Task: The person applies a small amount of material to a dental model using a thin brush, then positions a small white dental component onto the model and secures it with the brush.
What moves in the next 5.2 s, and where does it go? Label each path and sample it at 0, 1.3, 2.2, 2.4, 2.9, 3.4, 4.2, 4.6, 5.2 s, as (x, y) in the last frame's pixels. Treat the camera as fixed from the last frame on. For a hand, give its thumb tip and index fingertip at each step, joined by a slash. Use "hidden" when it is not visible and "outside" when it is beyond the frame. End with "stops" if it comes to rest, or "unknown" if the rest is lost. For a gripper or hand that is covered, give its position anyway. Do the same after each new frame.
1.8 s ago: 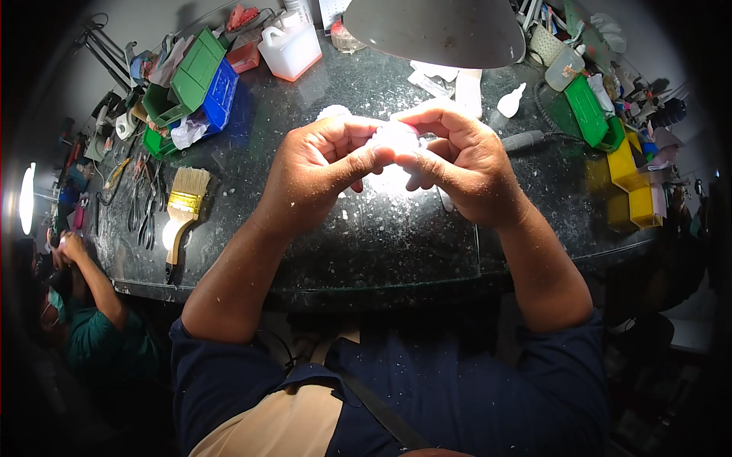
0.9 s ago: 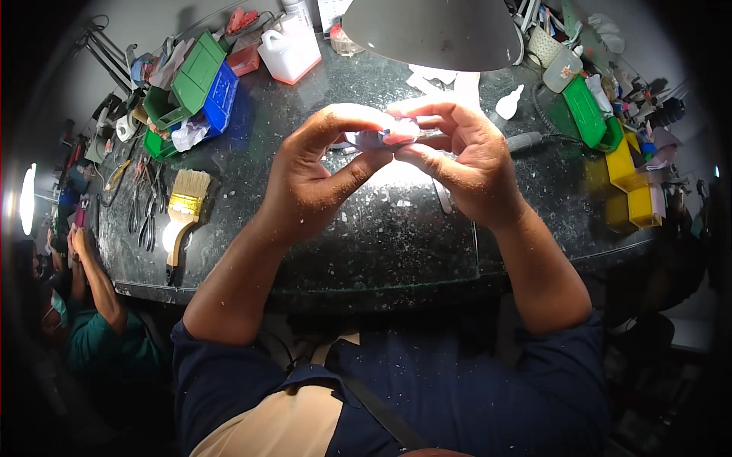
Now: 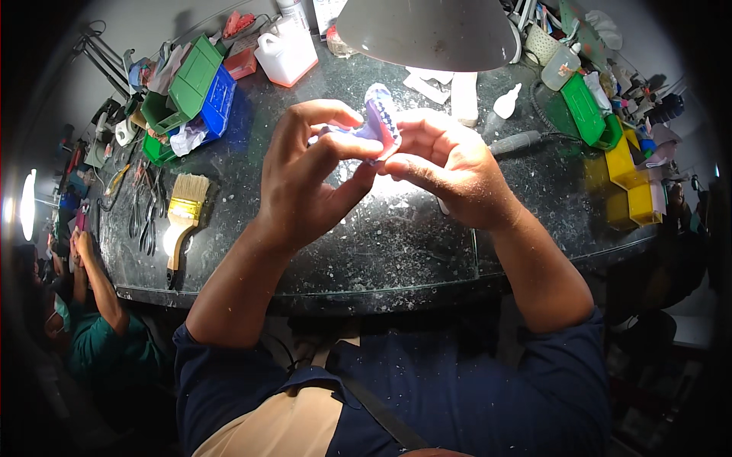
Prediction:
blue dental arch model: (372, 123) (371, 152) (367, 138) (371, 141) (374, 148) (375, 148) (386, 163) (379, 163) (370, 149)
left hand: (375, 157)/(371, 140) (382, 146)/(385, 139) (386, 159)/(365, 116) (390, 166)/(368, 118) (397, 175)/(366, 129) (400, 171)/(366, 126) (389, 180)/(379, 144) (375, 182)/(373, 145) (390, 168)/(362, 126)
right hand: (393, 159)/(384, 125) (399, 144)/(395, 133) (401, 145)/(399, 134) (399, 153)/(400, 142) (402, 158)/(402, 151) (397, 159)/(403, 151) (398, 166)/(400, 147) (382, 165)/(394, 149) (395, 151)/(388, 141)

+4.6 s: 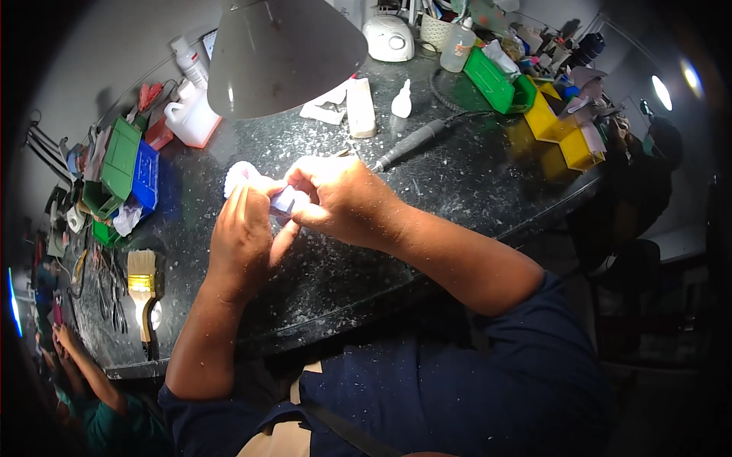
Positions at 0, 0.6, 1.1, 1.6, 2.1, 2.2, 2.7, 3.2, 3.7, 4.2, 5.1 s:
blue dental arch model: (286, 201) (267, 194) (269, 194) (272, 196) (261, 189) (264, 190) (271, 195) (271, 197) (284, 205) (276, 201) (277, 205)
small pink and white partial denture: hidden hidden hidden hidden hidden hidden hidden hidden hidden (297, 188) (290, 154)
left hand: (290, 219)/(276, 186) (294, 204)/(259, 173) (295, 209)/(265, 172) (299, 209)/(270, 172) (292, 199)/(259, 171) (293, 199)/(259, 172) (301, 209)/(260, 176) (296, 205)/(263, 178) (301, 223)/(277, 186) (304, 212)/(267, 179) (299, 214)/(276, 186)
right hand: (287, 203)/(296, 184) (291, 188)/(287, 179) (292, 187)/(291, 184) (293, 190)/(295, 185) (296, 189)/(296, 181) (295, 190)/(296, 179) (295, 206)/(304, 185) (291, 198)/(297, 183) (295, 206)/(296, 189) (294, 184)/(290, 175) (307, 143)/(294, 142)

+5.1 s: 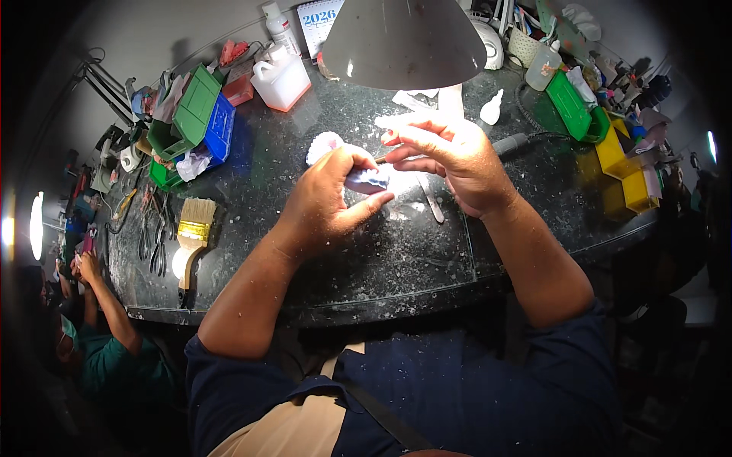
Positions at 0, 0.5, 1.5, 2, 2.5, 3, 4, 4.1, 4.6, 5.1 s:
blue dental arch model: (368, 179) (381, 203) stops
small pink and white partial denture: (389, 134) (391, 136) (383, 165) (383, 158) (376, 150) (378, 157) (374, 152) (374, 152) (374, 155) (364, 148)
gray corded rotary handpiece: (507, 144) (507, 144) (507, 144) (507, 144) (507, 144) (507, 144) (507, 144) (507, 144) (507, 144) (486, 158)
left hand: (384, 194)/(366, 162) (387, 224)/(373, 202) (372, 169)/(370, 168) (369, 162)/(375, 167) (358, 151)/(370, 159) (345, 143)/(356, 159) (358, 156)/(368, 139) (359, 158)/(368, 139) (351, 151)/(369, 136) (340, 148)/(361, 128)
right hand: (411, 127)/(393, 124) (415, 125)/(391, 125) (389, 153)/(384, 162) (396, 145)/(389, 160) (391, 152)/(385, 136) (390, 156)/(395, 158) (392, 155)/(398, 158) (392, 155)/(397, 155) (394, 153)/(397, 154) (487, 150)/(476, 126)

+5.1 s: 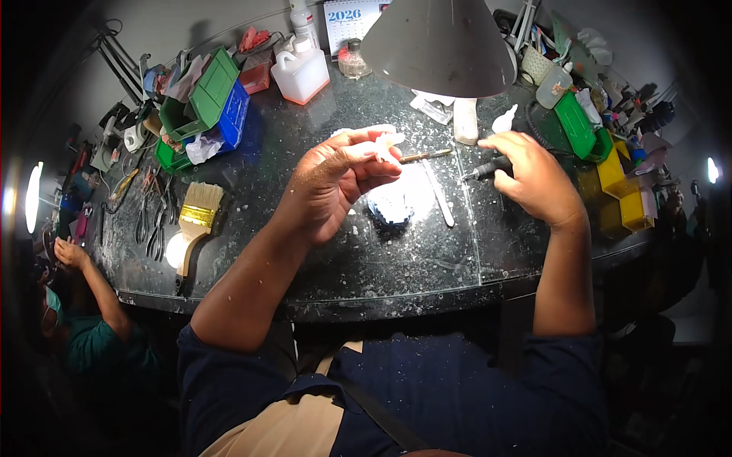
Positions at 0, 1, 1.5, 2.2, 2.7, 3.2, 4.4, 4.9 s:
small pink and white partial denture: (385, 146) (384, 141) (394, 156) (403, 171) stops
gray corded rotary handpiece: (499, 167) (453, 153) (456, 159) (445, 170) (444, 175) stops
left hand: (364, 143)/(383, 127) (372, 146)/(373, 131) (377, 159)/(388, 138) (387, 164)/(403, 152) stops
right hand: (498, 160)/(490, 136) (425, 156)/(436, 145) (425, 179)/(437, 158) (409, 199)/(440, 175) (408, 199)/(434, 174) (408, 201)/(432, 171) (405, 200)/(434, 177) (405, 200)/(439, 181)

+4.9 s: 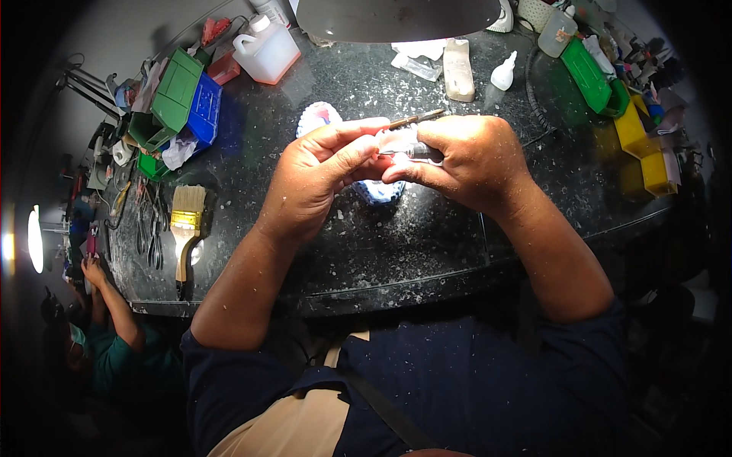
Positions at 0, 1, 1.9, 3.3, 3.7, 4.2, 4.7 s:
right hand: (391, 176)/(432, 149) (392, 179)/(432, 147) (391, 178)/(414, 137) unknown

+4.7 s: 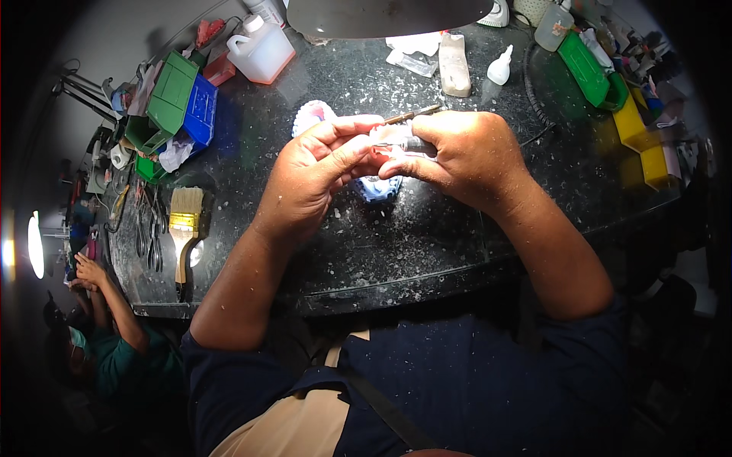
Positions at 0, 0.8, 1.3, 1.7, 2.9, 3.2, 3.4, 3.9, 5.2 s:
small pink and white partial denture: (381, 138) (381, 138) (381, 138) (380, 138) (381, 138) (380, 138) (379, 138) (379, 138) (414, 129)
right hand: (388, 171)/(410, 131) (387, 171)/(414, 134) (387, 171)/(412, 133) (387, 172)/(412, 131) (389, 167)/(416, 130) (389, 168)/(416, 131) (389, 168)/(414, 131) (387, 169)/(414, 131) (424, 126)/(421, 116)

